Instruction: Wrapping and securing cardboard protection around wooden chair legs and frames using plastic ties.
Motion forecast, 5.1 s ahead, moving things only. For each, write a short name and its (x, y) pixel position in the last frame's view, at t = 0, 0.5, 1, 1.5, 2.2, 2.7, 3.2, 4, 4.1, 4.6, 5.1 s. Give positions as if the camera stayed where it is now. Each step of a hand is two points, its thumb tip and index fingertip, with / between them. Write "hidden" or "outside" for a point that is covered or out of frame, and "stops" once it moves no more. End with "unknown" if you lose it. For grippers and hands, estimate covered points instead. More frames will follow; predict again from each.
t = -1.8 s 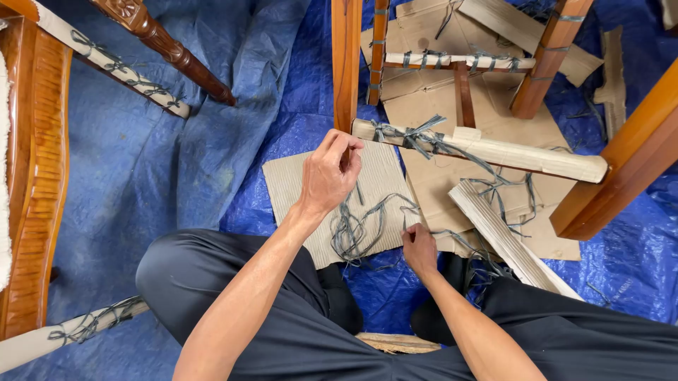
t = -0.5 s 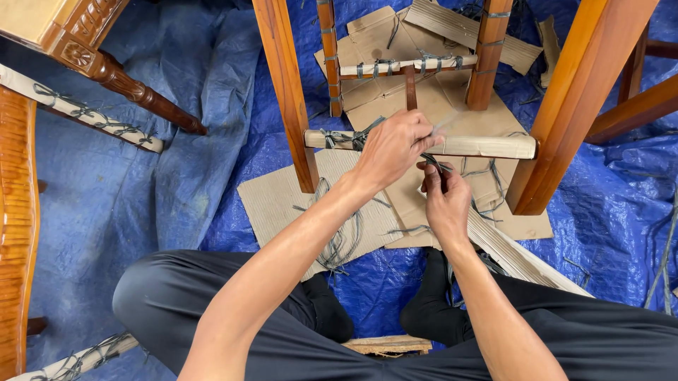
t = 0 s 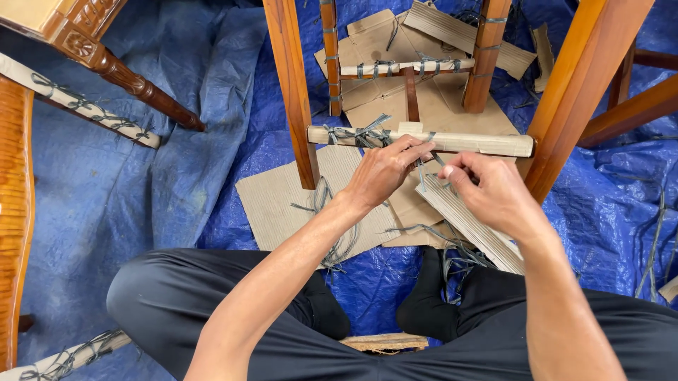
grey plastic tie strip: (436, 158) (424, 136) (425, 132) (421, 141) (422, 136) (422, 137) (412, 127) (420, 128) (422, 126) (424, 130) (417, 137)
left hand: (414, 161)/(433, 144) (419, 167)/(427, 153) (418, 127)/(426, 123) (419, 127)/(426, 123) (426, 137)/(419, 154) (423, 146)/(422, 156) (408, 145)/(398, 124) (407, 142)/(410, 132) (416, 148)/(418, 138) (415, 145)/(415, 136) (419, 149)/(412, 121)
right hand: (450, 168)/(447, 170) (427, 108)/(424, 120) (468, 79)/(465, 83) (423, 152)/(418, 147) (421, 168)/(426, 169) (440, 132)/(436, 130) (425, 129)/(424, 126) (423, 131)/(425, 139) (423, 130)/(424, 139) (425, 132)/(428, 143) (425, 137)/(429, 145)

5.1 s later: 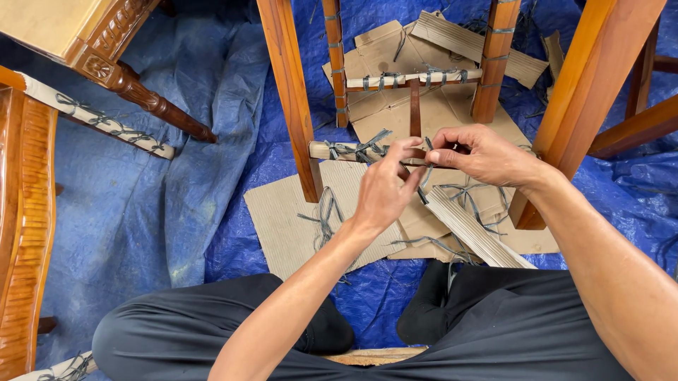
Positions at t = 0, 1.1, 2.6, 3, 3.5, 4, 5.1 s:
grey plastic tie strip: (423, 157) (431, 154) (448, 158) (443, 158) (440, 162) (438, 157) (447, 167)
left hand: (424, 169)/(417, 141) (411, 181)/(406, 182) (436, 157)/(432, 152) (431, 158)/(429, 153) (433, 156)/(428, 152) (429, 163)/(430, 154) (417, 165)/(420, 150)
right hand: (431, 157)/(435, 164) (445, 131)/(452, 127) (447, 157)/(453, 155) (443, 153)/(459, 152) (438, 162)/(440, 157) (440, 161)/(437, 162) (452, 171)/(467, 174)

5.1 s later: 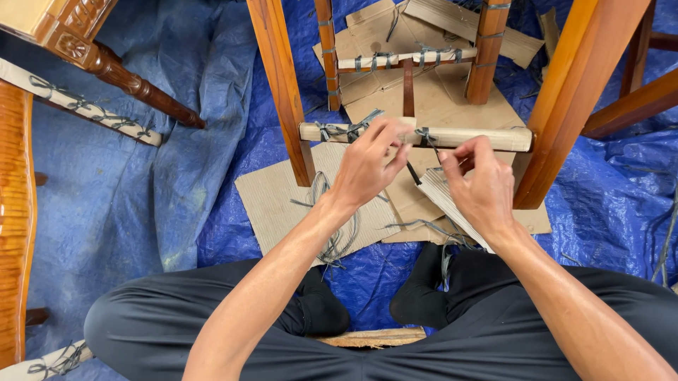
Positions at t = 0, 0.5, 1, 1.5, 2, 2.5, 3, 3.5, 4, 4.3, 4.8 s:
grey plastic tie strip: hidden (323, 217) (394, 224) (471, 136) (445, 158) (447, 148) (457, 138) (450, 138) (447, 141) (450, 144) (456, 137)
left hand: (407, 148)/(410, 132) (348, 240)/(340, 228) (409, 233)/(411, 221) (462, 95)/(463, 86) (455, 121)/(425, 133) (468, 122)/(447, 122) (443, 147)/(451, 145) (449, 135)/(458, 130) (460, 121)/(450, 130) (458, 116)/(456, 112) (453, 147)/(457, 138)
right hand: (444, 153)/(460, 156) (430, 190)/(443, 199) (407, 208)/(410, 184) (482, 169)/(469, 182) (451, 152)/(451, 152) (447, 175)/(434, 183) (485, 113)/(467, 124) (528, 113)/(501, 125) (439, 151)/(435, 146) (440, 170)/(433, 184) (471, 120)/(466, 137)

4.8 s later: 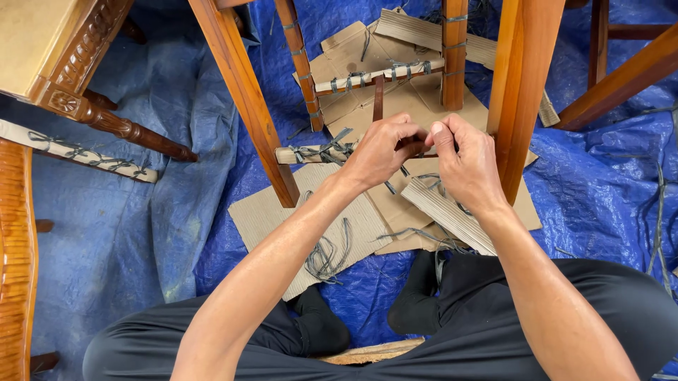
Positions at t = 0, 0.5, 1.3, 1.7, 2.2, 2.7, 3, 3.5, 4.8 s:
grey plastic tie strip: (425, 141) (427, 135) (411, 130) (414, 126) (417, 122) (414, 133) (419, 150) (425, 137) (420, 129)
left hand: (424, 150)/(427, 142) (419, 136)/(420, 128) (411, 119)/(410, 112) (419, 100)/(413, 99) (411, 149)/(407, 145) (414, 146)/(401, 125) (408, 142)/(399, 123) (414, 142)/(410, 143) (405, 158)/(400, 157)
right hand: (435, 124)/(434, 140) (430, 141)/(427, 131) (421, 137)/(416, 133) (417, 139)/(412, 141) (416, 133)/(422, 147) (420, 141)/(421, 142) (425, 138)/(421, 131) (429, 131)/(427, 122) (425, 129)/(425, 132)

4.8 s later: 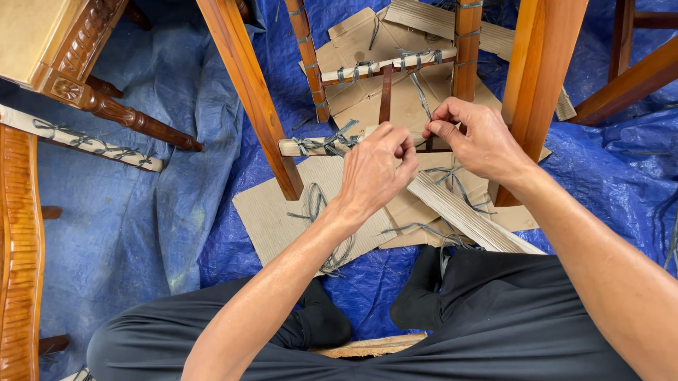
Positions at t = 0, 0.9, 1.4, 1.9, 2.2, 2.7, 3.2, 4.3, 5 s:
grey plastic tie strip: (427, 125) (424, 139) (427, 137) (431, 139) (431, 138) (430, 138) (432, 141) (452, 141) (452, 141)
grey plastic tie strip: (351, 241) (351, 241) (351, 241) (351, 241) (351, 241) (351, 241) (351, 241) (380, 221) (440, 198)
left hand: (411, 155)/(406, 154) (418, 147)/(417, 140) (420, 139)/(420, 116) (419, 126)/(425, 120) (421, 133)/(426, 125) (419, 139)/(412, 133) (418, 135)/(408, 131) (387, 247)/(382, 231) (451, 123)/(462, 97)
right hand: (432, 125)/(433, 127) (428, 127)/(427, 136) (433, 135)/(431, 134) (435, 136)/(437, 124) (435, 134)/(441, 123) (442, 134)/(448, 130) (450, 148)/(459, 145) (454, 165)/(455, 171) (450, 195)/(438, 199)

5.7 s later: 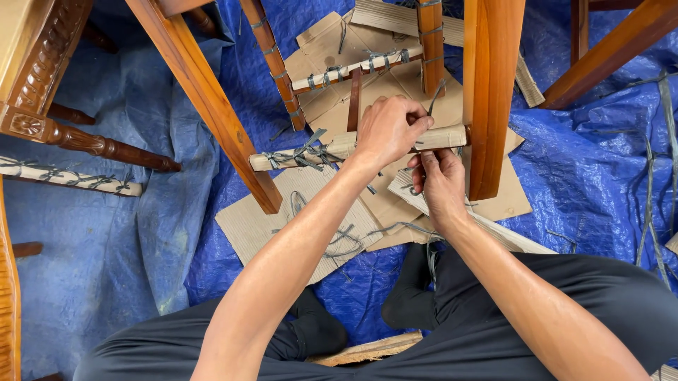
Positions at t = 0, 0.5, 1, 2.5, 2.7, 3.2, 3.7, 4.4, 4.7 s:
grey plastic tie strip: (430, 119) (431, 136) (434, 134) (428, 138) (426, 141) (424, 137) (427, 125) (434, 104) (432, 131)
left hand: (431, 123)/(424, 125) (420, 144)/(417, 132) (431, 128)/(424, 120) (418, 96)/(415, 95) (416, 95)/(413, 96) (424, 104)/(416, 101) (433, 125)/(436, 118) (424, 122)/(415, 115) (443, 115)/(435, 109)
right hand: (425, 147)/(415, 151) (445, 107)/(430, 125) (496, 119)/(454, 137) (429, 156)/(414, 170) (426, 164)/(410, 178) (434, 153)/(432, 174) (462, 111)/(451, 130) (436, 116)/(437, 122) (427, 125)/(425, 125)

